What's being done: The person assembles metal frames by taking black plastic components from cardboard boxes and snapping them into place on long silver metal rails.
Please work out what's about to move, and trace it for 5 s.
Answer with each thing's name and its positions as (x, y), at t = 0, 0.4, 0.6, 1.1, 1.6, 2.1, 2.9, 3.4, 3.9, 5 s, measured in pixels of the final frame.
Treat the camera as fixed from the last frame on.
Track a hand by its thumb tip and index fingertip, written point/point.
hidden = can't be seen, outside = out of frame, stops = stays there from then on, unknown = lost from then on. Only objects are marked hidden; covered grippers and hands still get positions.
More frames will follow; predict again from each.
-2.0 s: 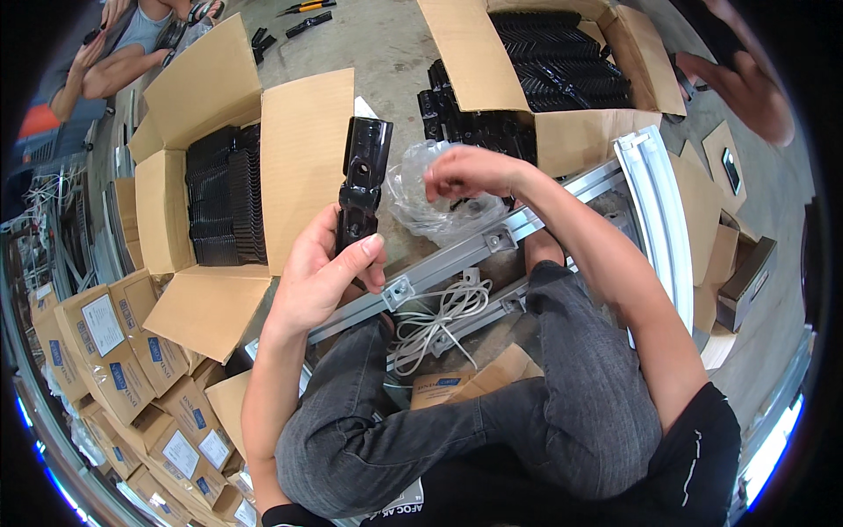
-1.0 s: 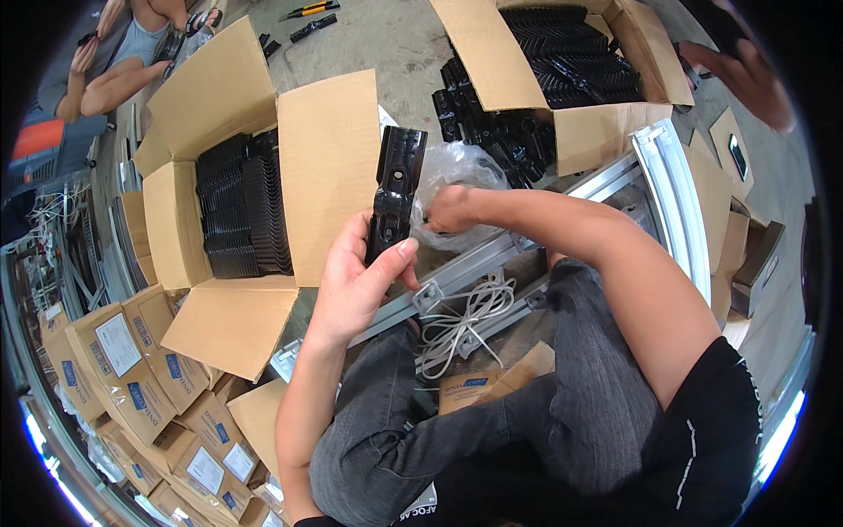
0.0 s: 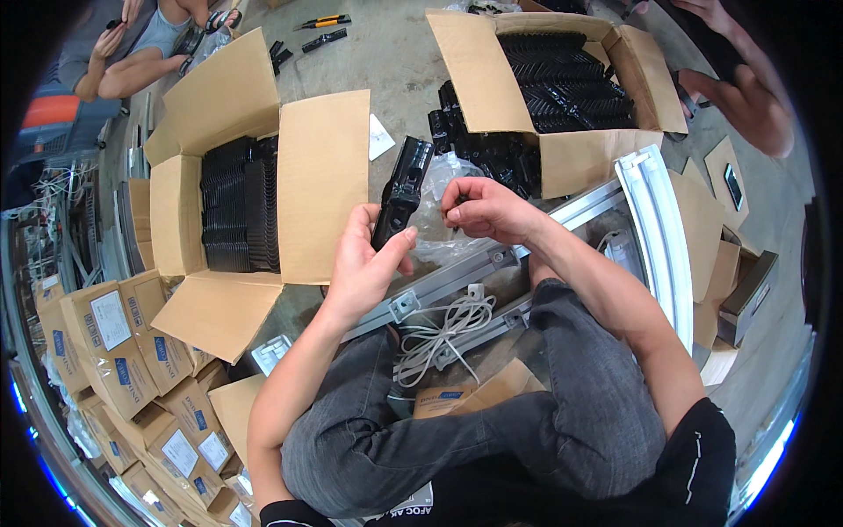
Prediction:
black metal pipe clamp joint: (402, 194) (407, 179) (408, 178) (406, 175) (405, 173) (409, 175) (411, 176) stops
small black bolt: (454, 224) (445, 200) (438, 201) (416, 202) (414, 199) (416, 200) (419, 204) stops
left hand: (410, 229)/(397, 219) (418, 214)/(404, 202) (420, 217)/(402, 198) (412, 214)/(389, 190) (408, 213)/(384, 188) (412, 215)/(387, 188) (411, 218)/(389, 191) stops
right hand: (451, 213)/(448, 210) (451, 199)/(435, 195) (441, 206)/(437, 197) (422, 208)/(423, 199) (421, 203)/(420, 200) (418, 212)/(423, 204) (418, 213)/(427, 204) stops

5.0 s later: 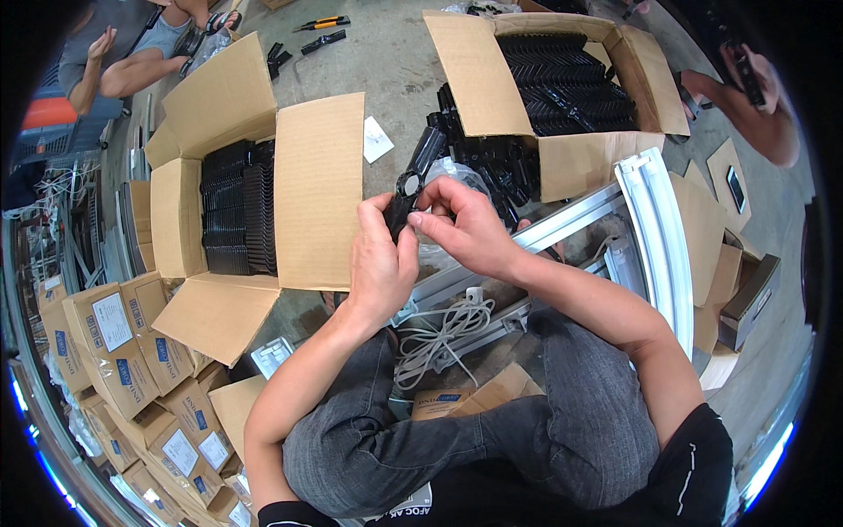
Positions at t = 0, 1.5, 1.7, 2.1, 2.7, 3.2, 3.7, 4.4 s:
black metal pipe clamp joint: (412, 184) (435, 217) (434, 221) (434, 228) (437, 231) (439, 231) (429, 231) (431, 240)
left hand: (406, 226)/(387, 199) (433, 241)/(433, 217) (433, 244)/(434, 219) (432, 245)/(432, 224) (441, 259)/(427, 220) (442, 262)/(428, 220) (434, 232)/(432, 210) (439, 244)/(439, 225)
right hand: (416, 216)/(424, 214) (436, 211)/(426, 191) (434, 213)/(429, 199) (429, 215)/(427, 206) (427, 197)/(431, 208) (430, 196)/(433, 208) (423, 206)/(424, 211) (437, 207)/(443, 203)

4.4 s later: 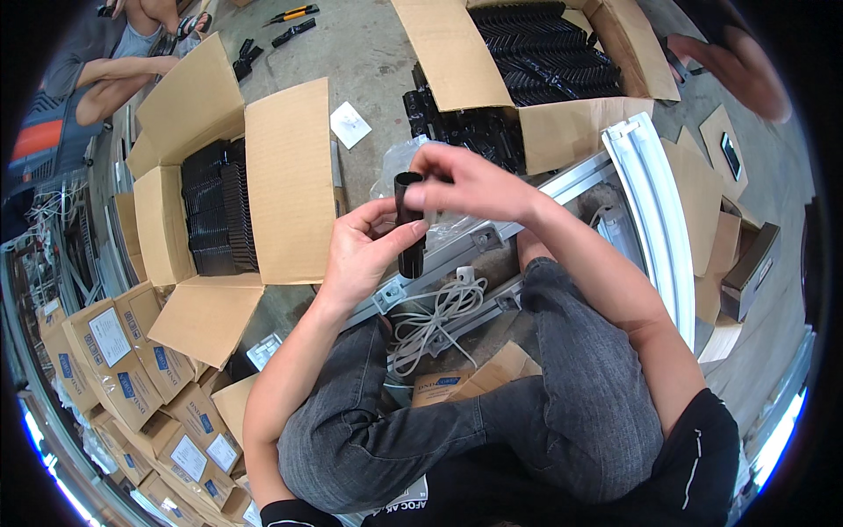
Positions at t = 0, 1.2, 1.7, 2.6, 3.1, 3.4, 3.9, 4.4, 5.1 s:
black metal pipe clamp joint: (410, 223) (400, 211) (403, 210) (407, 206) (407, 207) (405, 203) (402, 238) (393, 236) (385, 239)
small black bolt: hidden (413, 189) (418, 193) (426, 193) (424, 194) (422, 196) (419, 224) (413, 222) (404, 225)
left hand: (418, 226)/(418, 206) (403, 209)/(403, 195) (415, 212)/(406, 189) (419, 209)/(411, 185) (419, 213)/(409, 186) (417, 218)/(407, 186) (412, 253)/(395, 207) (411, 256)/(390, 204) (406, 253)/(383, 205)
right hand: (412, 188)/(420, 183) (424, 181)/(423, 182) (421, 188)/(418, 184) (426, 179)/(429, 188) (426, 188)/(424, 188) (426, 193)/(419, 191) (428, 233)/(425, 220) (421, 234)/(421, 221) (411, 227)/(406, 221)

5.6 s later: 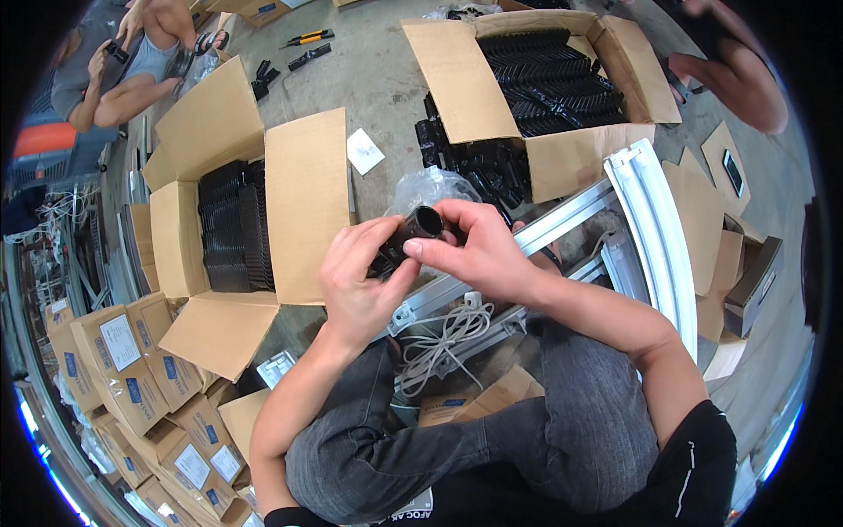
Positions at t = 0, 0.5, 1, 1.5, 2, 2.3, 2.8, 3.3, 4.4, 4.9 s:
black metal pipe clamp joint: (406, 240) (414, 256) (403, 243) (395, 234) stops
small black bolt: (428, 235) (437, 220) (443, 209) (427, 212) (418, 223) stops
left hand: (412, 256)/(397, 223) (425, 262)/(422, 239) (411, 248)/(410, 228) (411, 244)/(396, 222) (417, 241)/(399, 218) (416, 239)/(397, 218) (412, 240)/(390, 217) stops
right hand: (412, 253)/(421, 242) (426, 232)/(419, 240) (459, 196)/(446, 186) (438, 215)/(430, 212) (425, 232)/(426, 221) (425, 229)/(429, 220) (421, 229)/(424, 216) (418, 231)/(422, 220) (418, 226)/(428, 223) (417, 235)/(425, 218)

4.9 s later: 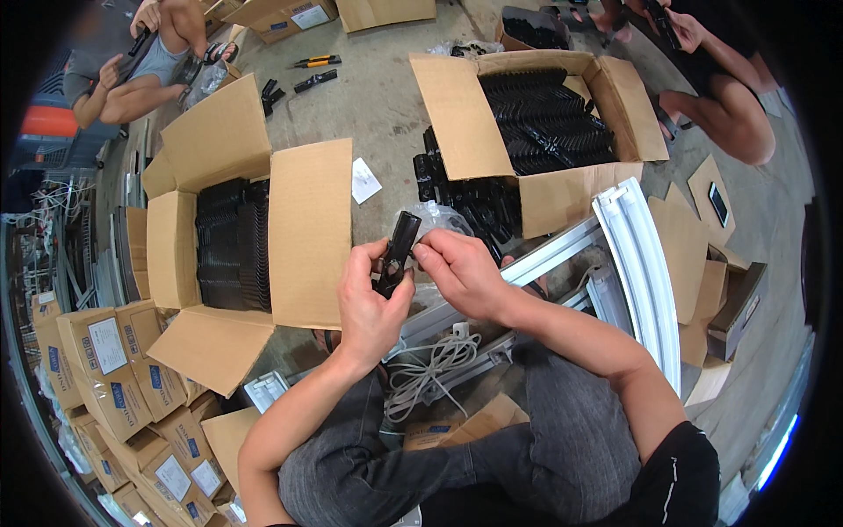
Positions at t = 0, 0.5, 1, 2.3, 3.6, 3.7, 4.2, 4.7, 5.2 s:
left hand: (406, 273)/(386, 247) (409, 274)/(389, 248) (409, 273)/(389, 247) (388, 265)/(401, 259) (210, 183)/(209, 171) (209, 183)/(211, 172) (262, 218)/(264, 192) (258, 211)/(260, 188) (253, 207)/(258, 190)
right hand: (413, 267)/(421, 251) (412, 265)/(420, 254) (417, 253)/(424, 256) (435, 286)/(426, 266) (481, 234)/(489, 224) (478, 233)/(486, 226) (475, 236)/(484, 238) stops

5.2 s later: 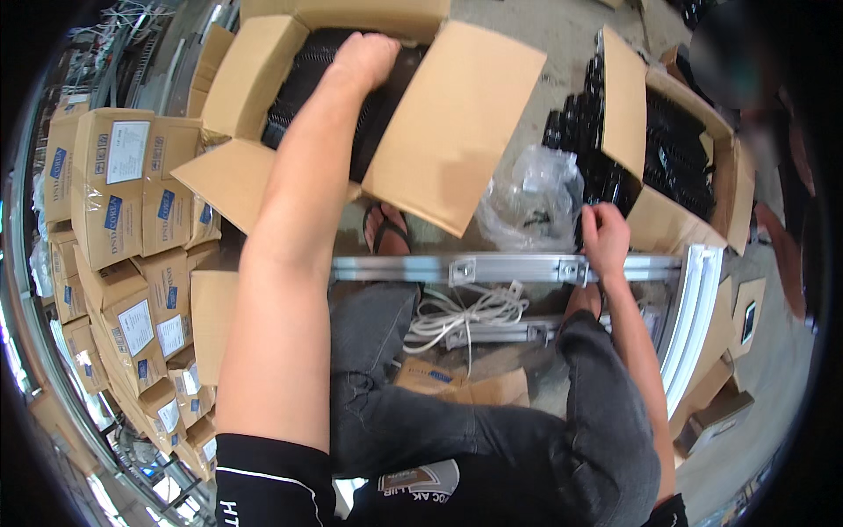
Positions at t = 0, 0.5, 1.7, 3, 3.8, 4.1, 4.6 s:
black metal clamp half: hidden hidden hidden hidden (563, 181) (550, 209) (555, 211)
black metal clamp half: hidden hidden hidden hidden (578, 200) (568, 220) (590, 219)
left hand: (378, 63)/(391, 50) (366, 62)/(375, 54) (384, 72)/(396, 37) (385, 79)/(374, 52) (549, 236)/(547, 206) (550, 211)/(545, 224) (545, 203)/(552, 218)
right hand: (590, 208)/(594, 217) (589, 210)/(591, 220) (587, 211)/(590, 221) (585, 209)/(588, 218) (578, 201)/(562, 192) (566, 213)/(556, 215) (601, 222)/(577, 204)

